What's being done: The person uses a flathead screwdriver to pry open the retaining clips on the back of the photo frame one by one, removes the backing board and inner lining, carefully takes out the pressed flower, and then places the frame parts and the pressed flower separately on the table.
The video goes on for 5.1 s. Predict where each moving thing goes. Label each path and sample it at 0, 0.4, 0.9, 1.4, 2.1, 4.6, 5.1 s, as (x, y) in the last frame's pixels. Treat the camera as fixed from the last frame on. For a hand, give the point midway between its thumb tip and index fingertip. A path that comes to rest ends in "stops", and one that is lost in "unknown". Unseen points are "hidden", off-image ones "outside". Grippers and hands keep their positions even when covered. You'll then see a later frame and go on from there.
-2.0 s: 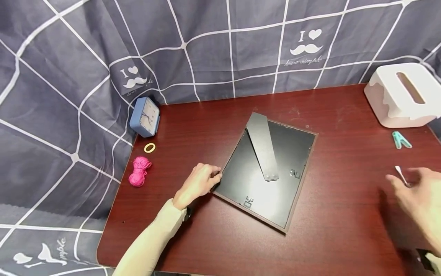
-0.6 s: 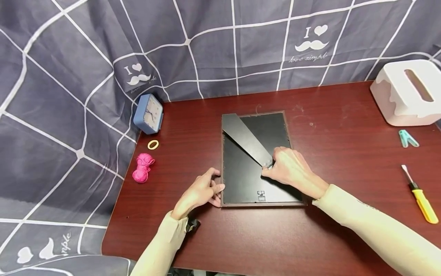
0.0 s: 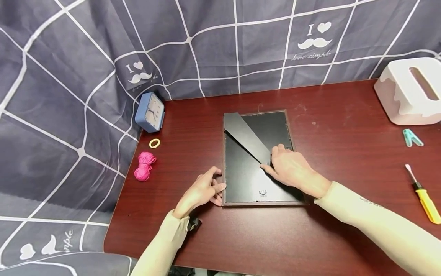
black backing board with stand: (262, 157) (262, 156) (266, 163) (266, 165) (287, 148) (352, 119) (352, 119)
left hand: (227, 181) (226, 180) (227, 180) (227, 180) (227, 181) (228, 160) (228, 159)
right hand: (273, 164) (273, 160) (285, 172) (310, 201) (342, 182) (405, 144) (304, 152)

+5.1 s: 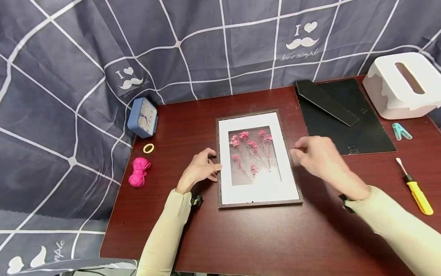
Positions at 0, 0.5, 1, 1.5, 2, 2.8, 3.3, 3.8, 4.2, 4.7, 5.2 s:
large branched pink flower sprig: (264, 150) (264, 150) (262, 150) (265, 147) (299, 148) (378, 171) (379, 171) (382, 170) stops
right hand: (295, 150) (272, 157) (272, 153) (275, 154) (306, 158) (387, 177) unknown

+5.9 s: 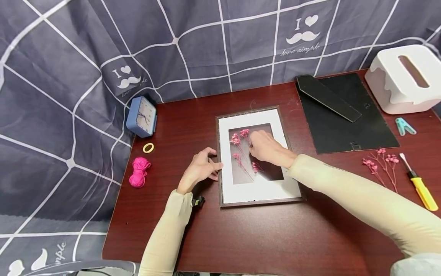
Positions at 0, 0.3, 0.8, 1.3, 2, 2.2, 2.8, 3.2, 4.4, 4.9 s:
pink flower sprig with round cluster: (248, 142) (248, 142) (264, 140) (314, 149) (358, 165) (358, 166) (358, 166) hidden (357, 167) (357, 167)
right hand: (256, 149) (258, 149) (274, 152) (317, 164) (364, 180) (364, 181) (363, 182) (331, 163) (248, 155) (250, 154)

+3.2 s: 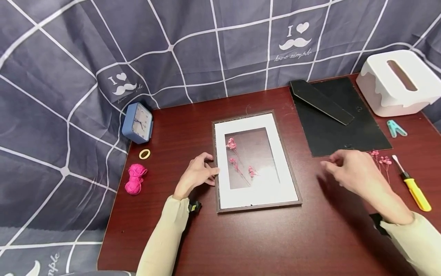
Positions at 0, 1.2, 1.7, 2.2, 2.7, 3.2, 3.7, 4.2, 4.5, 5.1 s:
pink flower sprig with pale cluster: (235, 151) (235, 151) (234, 150) (238, 149) (272, 148) (315, 162) (339, 172) stops
right hand: (326, 165) (245, 159) (246, 158) (249, 156) (282, 158) (322, 176) (347, 186) (350, 188) (347, 186) (285, 172)

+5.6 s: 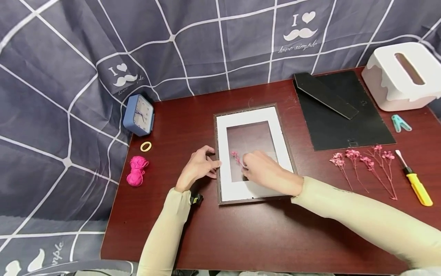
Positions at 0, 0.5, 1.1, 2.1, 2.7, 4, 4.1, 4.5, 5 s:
thin sparse pink flower sprig: (238, 161) (236, 157) (235, 159) (284, 158) (324, 163) stops
right hand: (249, 171) (246, 168) (245, 168) (290, 170) (329, 172) (327, 172) (322, 170) (288, 165) (267, 172)

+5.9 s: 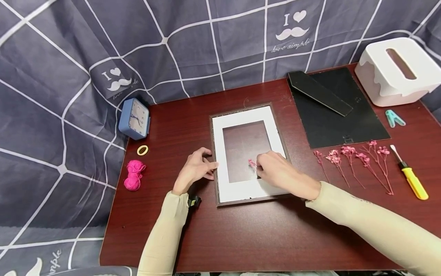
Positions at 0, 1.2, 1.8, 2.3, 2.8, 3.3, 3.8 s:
short pink flower sprig: (253, 164) (365, 171) (364, 174) stops
left hand: (218, 159) (218, 160) (218, 160) (218, 160) (225, 174) (230, 185) (230, 180)
right hand: (265, 170) (374, 180) (375, 183) (319, 178) (294, 177) (294, 177) (293, 173)

